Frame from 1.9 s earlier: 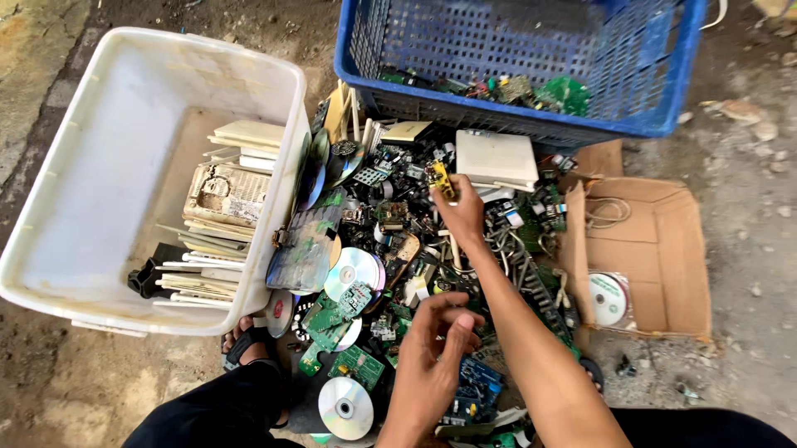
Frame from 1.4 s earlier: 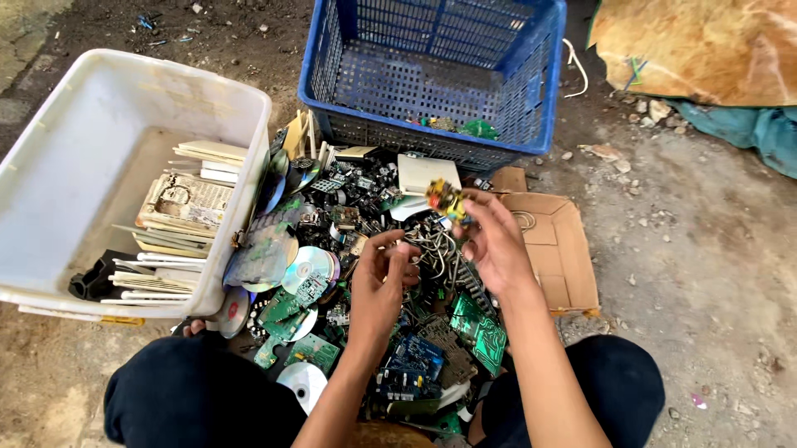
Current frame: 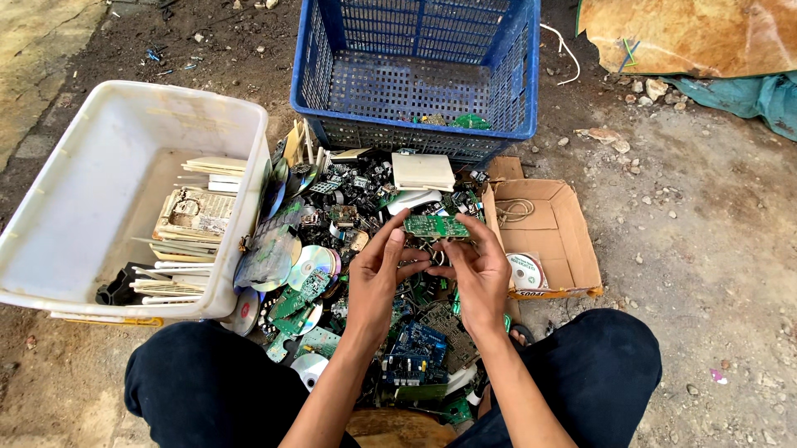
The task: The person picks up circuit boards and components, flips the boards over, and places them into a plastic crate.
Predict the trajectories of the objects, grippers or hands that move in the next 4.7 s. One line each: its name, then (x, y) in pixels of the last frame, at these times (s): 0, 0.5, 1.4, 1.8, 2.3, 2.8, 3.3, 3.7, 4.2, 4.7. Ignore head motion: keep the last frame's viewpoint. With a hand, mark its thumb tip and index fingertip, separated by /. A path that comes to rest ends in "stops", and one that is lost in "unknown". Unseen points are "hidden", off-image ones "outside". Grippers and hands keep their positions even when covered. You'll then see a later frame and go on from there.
small yellow and green circuit board: (435, 228) (431, 240) (442, 167) (470, 113) hidden hidden hidden hidden hidden hidden
long green circuit board with blue capacitor: hidden hidden hidden hidden hidden hidden hidden (385, 209) (393, 237) (434, 225)
left hand: (399, 235)/(407, 213) (408, 249)/(406, 218) (406, 243)/(384, 218) (410, 244)/(393, 230) (407, 242)/(399, 239) (392, 243)/(389, 235) (392, 250)/(391, 240) (396, 250)/(398, 240) (401, 244)/(404, 237) (368, 238)/(367, 226)
right hand: (448, 244)/(457, 218) (449, 246)/(459, 222) (452, 180)/(452, 174) (475, 113)/(482, 110) (424, 171)/(428, 169) (385, 210)/(385, 212) (381, 208)/(385, 209) (383, 205)/(385, 206) (404, 235)/(406, 243) (453, 209)/(457, 216)

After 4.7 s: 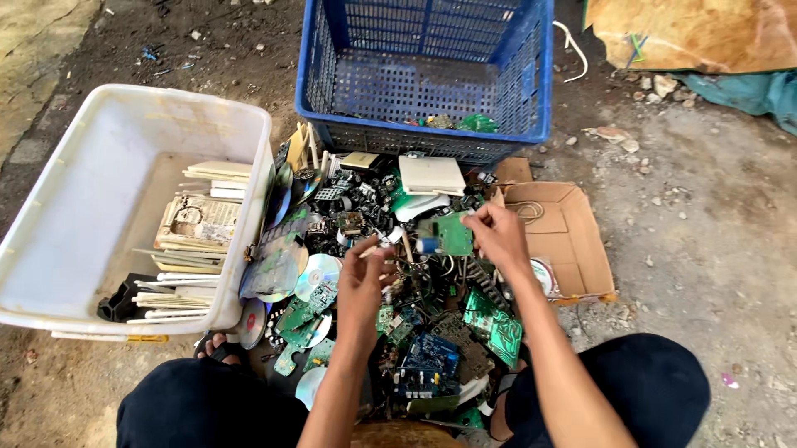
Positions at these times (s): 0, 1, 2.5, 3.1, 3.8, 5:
long green circuit board with blue capacitor: (446, 235) (439, 240) (444, 244) (497, 135) (475, 141) (475, 141)
left hand: (380, 255)/(378, 240) (384, 248)/(385, 238) (373, 256)/(381, 232) (388, 256)/(409, 250) (376, 269)/(387, 270) (431, 260)/(428, 230)
right hand: (465, 218)/(470, 226) (508, 246)/(506, 236) (509, 267)/(509, 226) (537, 128)/(534, 126) (505, 141)/(506, 139) (479, 255)/(476, 223)

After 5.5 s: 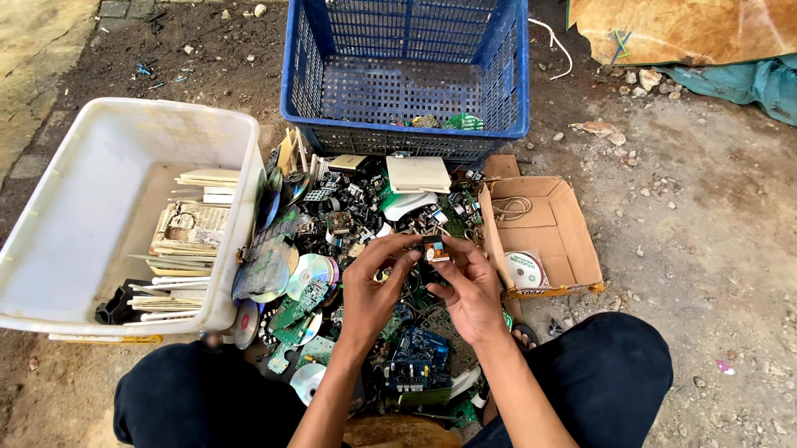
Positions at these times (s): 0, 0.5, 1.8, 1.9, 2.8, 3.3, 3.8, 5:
small black component with orange and white connector: (433, 250) (427, 246) (412, 203) (403, 161) hidden hidden hidden hidden
small dark circuit module: hidden hidden hidden hidden hidden (392, 195) (412, 167) (408, 238)
left hand: (415, 252)/(418, 235) (412, 250)/(408, 230) (383, 248)/(379, 240) (384, 246)/(380, 239) (383, 264)/(381, 265) (385, 253)/(382, 253) (390, 242)/(384, 227) (386, 250)/(388, 224)
right hand: (440, 264)/(444, 239) (434, 262)/(437, 234) (414, 206)/(414, 196) (409, 168)/(412, 160) (381, 188)/(379, 177) (387, 200)/(392, 191) (417, 175)/(422, 157) (423, 247)/(424, 229)

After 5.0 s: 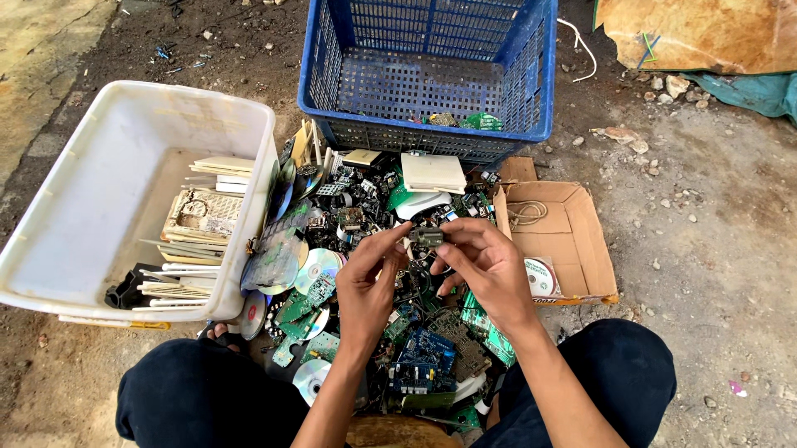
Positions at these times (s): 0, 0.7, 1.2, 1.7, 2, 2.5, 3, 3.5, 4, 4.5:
small dark circuit module: (425, 239) (422, 240) (425, 125) (414, 126) hidden hidden hidden hidden hidden hidden
small silver and green optical pickup: hidden hidden hidden hidden hidden (366, 192) (402, 147) (429, 232) stops
left hand: (400, 250)/(404, 223) (406, 252)/(402, 223) (382, 247)/(371, 229) (370, 250)/(360, 242) (368, 255)/(357, 248) (365, 247)/(357, 242) (376, 232)/(371, 222) (401, 245)/(405, 231) (411, 249)/(413, 236) (408, 248)/(408, 231)
right hand: (440, 250)/(442, 231) (433, 252)/(433, 229) (433, 127)/(436, 127) (421, 122)/(427, 130) (416, 108)/(431, 102) (365, 196)/(372, 197) (411, 148)/(407, 151) (448, 233)/(437, 235) (460, 247)/(452, 232) (453, 251)/(450, 233)

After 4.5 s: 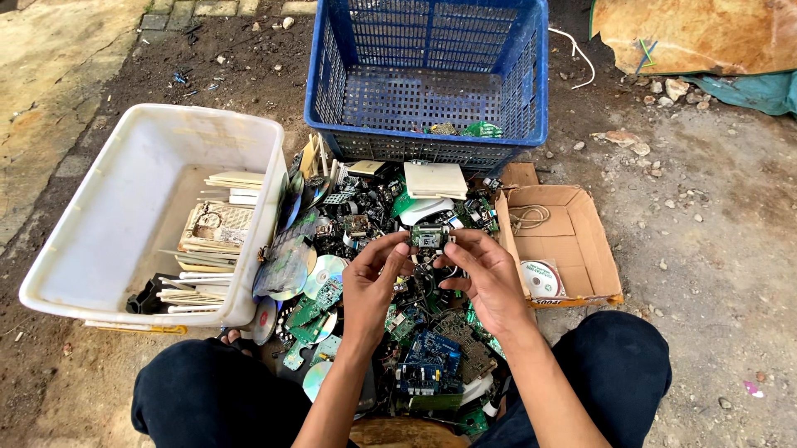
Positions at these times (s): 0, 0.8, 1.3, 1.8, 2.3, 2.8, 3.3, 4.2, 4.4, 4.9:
small silver and green optical pickup: (430, 236) (429, 241) (433, 234) (424, 128) (427, 134) hidden hidden hidden hidden hidden
optical pickup with white ribbon cable: hidden hidden hidden hidden hidden hidden (396, 187) (443, 222) stops
left hand: (407, 247)/(406, 231) (409, 253)/(405, 225) (411, 240)/(417, 227) (459, 278)/(450, 264) (480, 293)/(468, 303) (436, 257)/(428, 267) (424, 230)/(419, 233) (421, 221)/(427, 222) (424, 225)/(430, 226) (421, 227)/(422, 215)
right hand: (450, 249)/(448, 233) (452, 252)/(451, 227) (453, 243)/(451, 229) (434, 131)/(437, 130) (422, 129)/(428, 127) (405, 214)/(383, 190) (388, 199)/(398, 190) (457, 224)/(455, 232) (462, 222)/(459, 235) (457, 228)/(459, 227)

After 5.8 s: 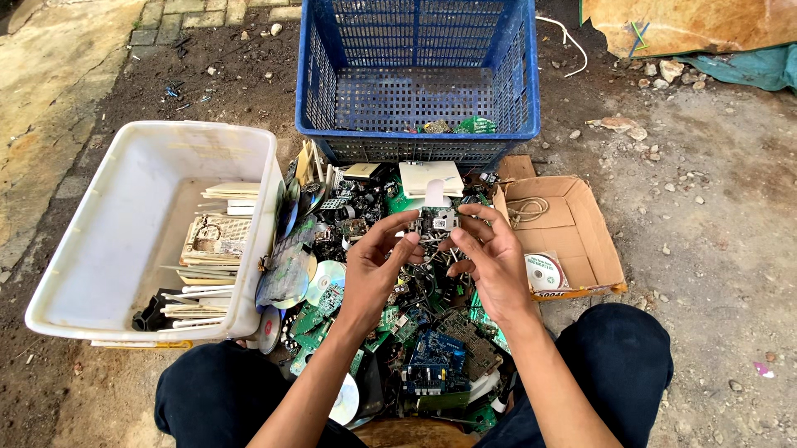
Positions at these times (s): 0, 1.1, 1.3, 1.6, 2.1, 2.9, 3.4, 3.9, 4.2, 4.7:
optical pickup with white ribbon cable: (437, 220) (405, 131) (403, 122) (379, 127) stops
metal optical pickup with yellow label: hidden hidden hidden hidden hidden (404, 190) (425, 226) (434, 233) (431, 230) (430, 228)
left hand: (416, 238)/(414, 213) (437, 266)/(435, 253) (442, 283)/(444, 274) (433, 294)/(453, 300) (437, 288)/(446, 288) (369, 199)/(363, 192) (407, 234)/(407, 212) (416, 243)/(413, 235) (414, 240)/(410, 228) (410, 238)/(408, 224)
right hand: (455, 233)/(460, 208) (415, 139)/(420, 134) (408, 128)/(414, 125) (407, 131)/(406, 124) (395, 209)/(390, 198) (403, 207)/(403, 179) (449, 244)/(446, 220) (456, 244)/(456, 223) stops

